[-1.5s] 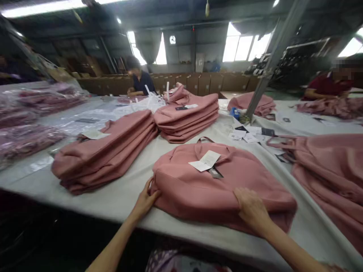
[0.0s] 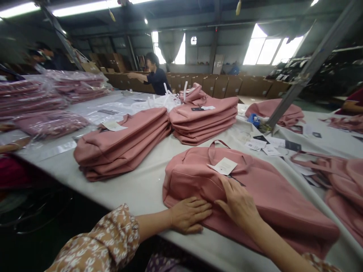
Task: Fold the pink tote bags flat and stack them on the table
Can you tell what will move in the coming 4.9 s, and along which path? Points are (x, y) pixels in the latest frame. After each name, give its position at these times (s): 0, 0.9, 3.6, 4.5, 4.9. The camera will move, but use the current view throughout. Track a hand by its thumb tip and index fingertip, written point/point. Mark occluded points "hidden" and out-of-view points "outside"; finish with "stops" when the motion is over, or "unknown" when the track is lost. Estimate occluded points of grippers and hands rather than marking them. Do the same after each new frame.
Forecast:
pink tote bag with hang tags: (238, 195) (237, 195) (227, 195) (223, 190) (238, 195)
left hand: (203, 232)/(214, 212) (186, 213)/(192, 202) (166, 195)/(175, 176) (283, 254)/(308, 232) (282, 230)/(298, 223)
right hand: (221, 196)/(218, 177) (233, 202)/(222, 200) (254, 228)/(236, 209) outside/(295, 248) (283, 253)/(287, 235)

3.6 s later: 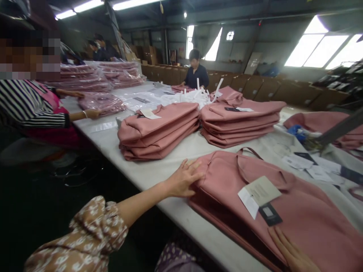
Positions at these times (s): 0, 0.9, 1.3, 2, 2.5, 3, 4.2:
pink tote bag with hang tags: (267, 212) (266, 206) (282, 216) (278, 211) (285, 215) (289, 222) (266, 216)
left hand: (196, 192)/(208, 176) outside outside outside outside outside outside
right hand: (291, 258)/(273, 230) outside outside outside outside outside outside/(342, 251)

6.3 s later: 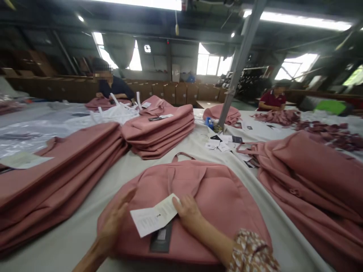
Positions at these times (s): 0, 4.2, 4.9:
pink tote bag with hang tags: (187, 212) (178, 169) (169, 181)
left hand: (131, 209)/(138, 194) (152, 173)/(151, 176) (151, 174)/(151, 180)

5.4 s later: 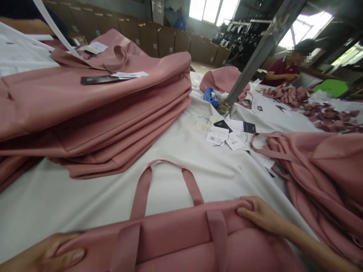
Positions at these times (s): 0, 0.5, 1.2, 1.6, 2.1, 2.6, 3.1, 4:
pink tote bag with hang tags: (173, 249) (174, 249) outside outside outside (191, 251) (212, 245) (219, 246)
right hand: (241, 217)/(248, 222) (215, 205)/(213, 205) (171, 189)/(170, 183) outside unknown

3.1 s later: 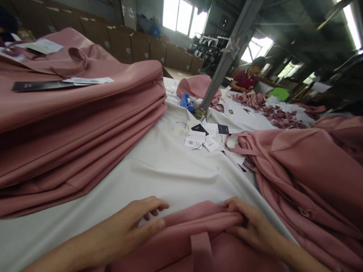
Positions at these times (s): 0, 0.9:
pink tote bag with hang tags: (190, 251) (199, 249)
left hand: (164, 225)/(170, 209) (209, 210)/(214, 218)
right hand: (230, 225)/(230, 218) (221, 205)/(228, 216)

